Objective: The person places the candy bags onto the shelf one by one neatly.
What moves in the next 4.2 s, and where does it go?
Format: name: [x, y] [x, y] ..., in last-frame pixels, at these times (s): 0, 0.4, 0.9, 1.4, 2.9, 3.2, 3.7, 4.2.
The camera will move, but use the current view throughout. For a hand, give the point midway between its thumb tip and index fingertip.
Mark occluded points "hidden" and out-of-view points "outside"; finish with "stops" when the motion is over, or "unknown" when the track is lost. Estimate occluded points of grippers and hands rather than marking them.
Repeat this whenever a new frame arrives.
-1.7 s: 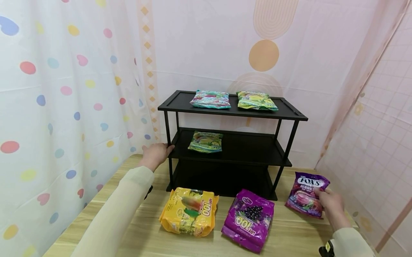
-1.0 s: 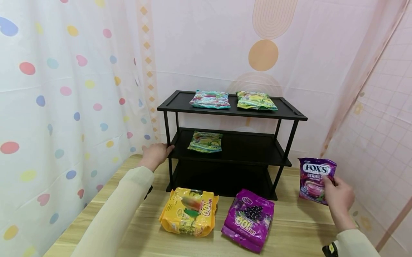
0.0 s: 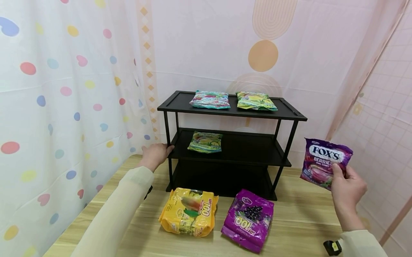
purple Fox's berries candy bag: [324, 163] [323, 161] [315, 160] [301, 159] [267, 153] [265, 152] [261, 151] [260, 156]
right hand: [322, 166] [322, 163] [313, 160] [300, 156] [269, 147] [266, 146] [261, 145] [261, 149]

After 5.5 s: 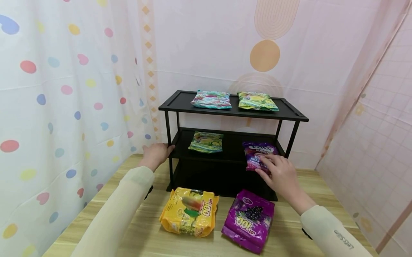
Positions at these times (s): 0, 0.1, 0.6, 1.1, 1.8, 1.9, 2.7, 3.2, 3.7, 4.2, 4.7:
purple Fox's berries candy bag: [260, 155] [260, 155] [261, 156] [261, 156] [258, 153] [258, 153] [255, 150] [255, 148] stops

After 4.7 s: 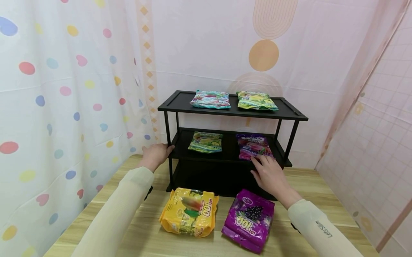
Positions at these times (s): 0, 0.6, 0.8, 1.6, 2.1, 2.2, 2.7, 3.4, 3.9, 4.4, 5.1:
right hand: [241, 163] [241, 164] [241, 164] [241, 164] [240, 165] [239, 166] [229, 179] [228, 197] [230, 197] [239, 195] [248, 200]

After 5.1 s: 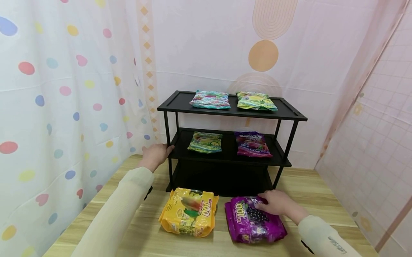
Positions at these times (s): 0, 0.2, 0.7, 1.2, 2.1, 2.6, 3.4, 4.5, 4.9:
purple Lot 100 blackcurrant candy bag: [255, 219] [255, 219] [255, 220] [252, 221] [250, 211] [250, 201] [251, 190] stops
right hand: [247, 200] [249, 201] [251, 206] [252, 207] [251, 197] [252, 190] [254, 183] [254, 181] [244, 191]

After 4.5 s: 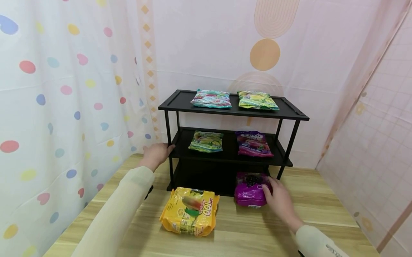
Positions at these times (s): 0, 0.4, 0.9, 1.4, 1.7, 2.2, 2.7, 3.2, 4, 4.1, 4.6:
purple Lot 100 blackcurrant candy bag: [252, 189] [252, 189] [253, 189] [253, 188] [253, 187] [253, 185] [253, 184] [252, 181] [250, 179] stops
right hand: [255, 180] [245, 190] [243, 201] [246, 198] [246, 195] [246, 194] [243, 194] [241, 195] [237, 195] stops

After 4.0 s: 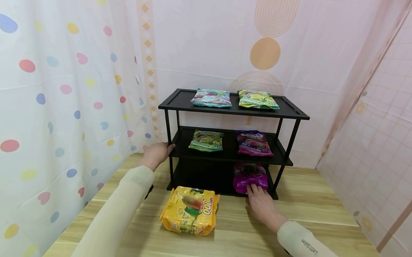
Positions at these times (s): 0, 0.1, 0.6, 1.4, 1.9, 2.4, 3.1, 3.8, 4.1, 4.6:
right hand: [237, 194] [237, 194] [235, 194] [236, 192] [241, 182] [247, 172] [256, 160] [276, 152] [280, 150] [281, 149]

